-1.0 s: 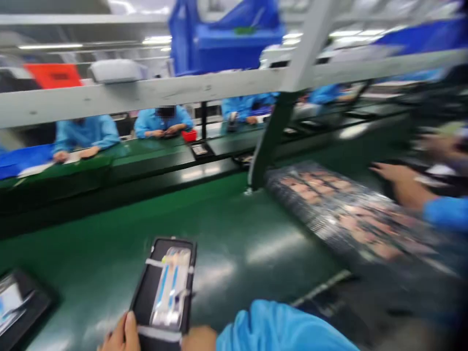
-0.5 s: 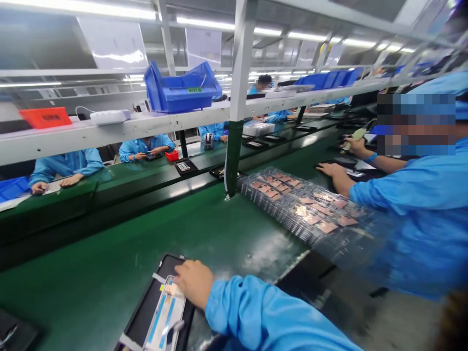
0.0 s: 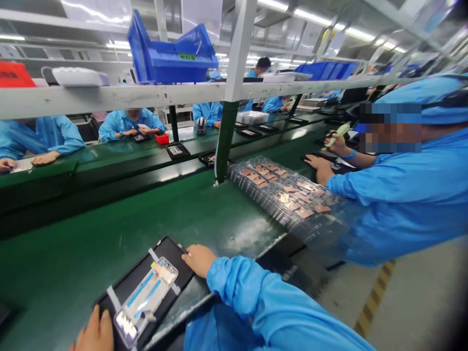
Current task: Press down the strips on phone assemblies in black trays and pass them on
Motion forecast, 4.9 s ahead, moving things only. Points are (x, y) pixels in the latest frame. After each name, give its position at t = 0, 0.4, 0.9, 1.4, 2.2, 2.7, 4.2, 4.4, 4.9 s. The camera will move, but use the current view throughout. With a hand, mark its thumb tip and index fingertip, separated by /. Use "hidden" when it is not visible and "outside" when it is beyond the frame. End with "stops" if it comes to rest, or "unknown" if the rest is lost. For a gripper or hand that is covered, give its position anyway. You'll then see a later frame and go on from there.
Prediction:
black tray with phone assembly, two tape strips: (145, 295) (155, 289) (160, 288) (143, 298) (154, 297) stops
cream pen-shaped pressing tool: hidden (190, 265) (187, 288) (188, 286) (189, 282) (180, 281) (179, 286) (179, 287) (177, 292)
left hand: (103, 310)/(98, 309) (105, 335)/(107, 326) (105, 333)/(106, 334) (142, 316)/(141, 305) (165, 302)/(167, 306) (170, 305)/(172, 306) stops
right hand: (183, 255)/(186, 254) (184, 267)/(183, 266) (182, 296)/(185, 293) (171, 302)/(174, 302) (172, 265)/(172, 274) (180, 268)/(179, 262) (180, 279)/(178, 272) (179, 280)/(177, 275) (166, 286)/(169, 289)

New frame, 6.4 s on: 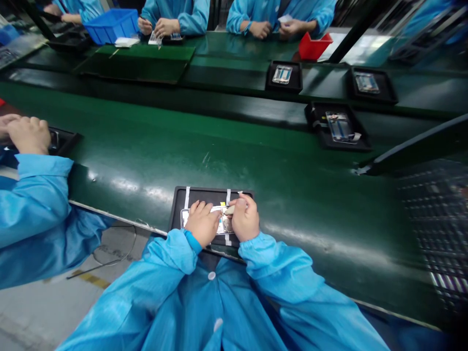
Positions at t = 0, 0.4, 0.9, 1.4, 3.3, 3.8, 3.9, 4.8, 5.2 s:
black tray with phone assembly, short tape tabs: (338, 127) (338, 127) (338, 127) (338, 127) (338, 127) (338, 127) (338, 127) (345, 69) (227, 201)
cream pen-shaped pressing tool: (232, 209) (231, 210) (226, 210) (233, 208) hidden (268, 199) (276, 193) hidden hidden
left hand: (219, 215)/(220, 213) (218, 217)/(220, 214) (217, 219)/(219, 214) (216, 213)/(218, 212) (144, 194)/(142, 194) (179, 197)/(176, 194) (185, 194)/(180, 190) (188, 186)/(180, 182) (185, 210)/(180, 202)
right hand: (237, 200)/(236, 195) (236, 201)/(235, 196) (217, 206)/(214, 205) (243, 196)/(238, 195) unknown

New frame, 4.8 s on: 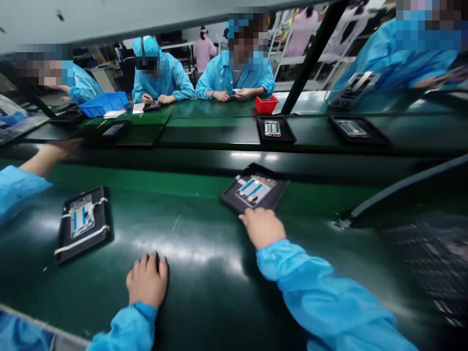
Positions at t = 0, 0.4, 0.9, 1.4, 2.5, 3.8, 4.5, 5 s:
black tray with phone assembly, short tape tabs: (254, 191) (185, 309) (168, 345) (172, 333) (162, 347) (170, 336) (174, 317) (174, 317)
cream pen-shaped pressing tool: hidden hidden outside outside outside outside (206, 331) (206, 334)
left hand: (160, 260)/(153, 253) (152, 303)/(149, 285) (137, 322)/(142, 300) (132, 310)/(138, 293) outside outside/(188, 349) (186, 335)/(190, 333) (188, 335)/(192, 330)
right hand: (243, 219)/(248, 219) outside outside outside outside (197, 330)/(202, 340) (212, 325)/(211, 306) (215, 331)/(213, 311)

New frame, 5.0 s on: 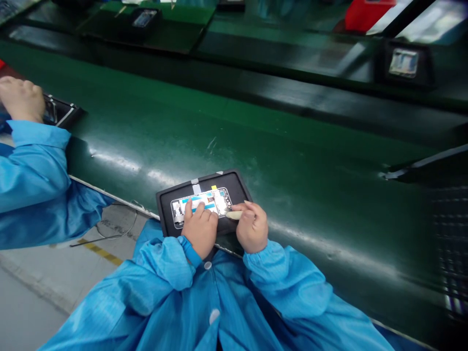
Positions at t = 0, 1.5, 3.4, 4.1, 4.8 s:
cream pen-shaped pressing tool: (236, 214) (236, 205) hidden (231, 202) (226, 200)
left hand: (214, 218)/(216, 217) (210, 208)/(210, 210) unknown
right hand: (245, 213)/(245, 203) (246, 190)/(241, 189) (243, 181)/(233, 181) (244, 185)/(236, 186) (235, 188)/(232, 185)

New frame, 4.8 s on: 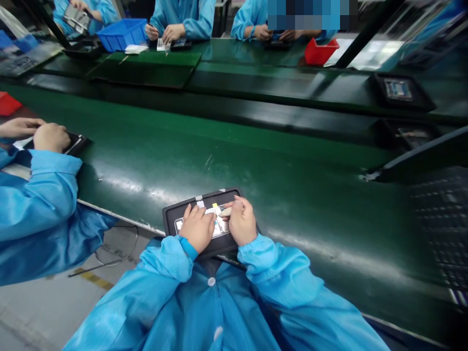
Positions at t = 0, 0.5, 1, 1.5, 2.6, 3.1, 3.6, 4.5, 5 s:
right hand: (234, 200)/(232, 198) (233, 201)/(231, 198) (226, 206)/(225, 200) (212, 210)/(210, 209) unknown

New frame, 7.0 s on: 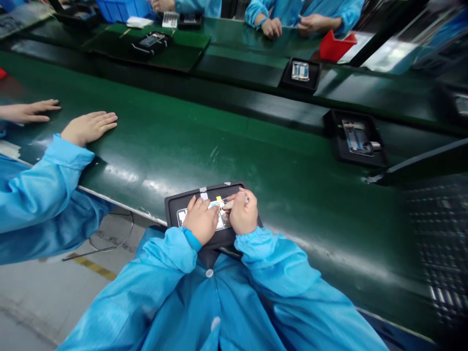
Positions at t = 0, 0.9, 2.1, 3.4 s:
right hand: (238, 193)/(237, 190) (217, 200)/(214, 198) (228, 195)/(226, 192) (243, 190)/(239, 188)

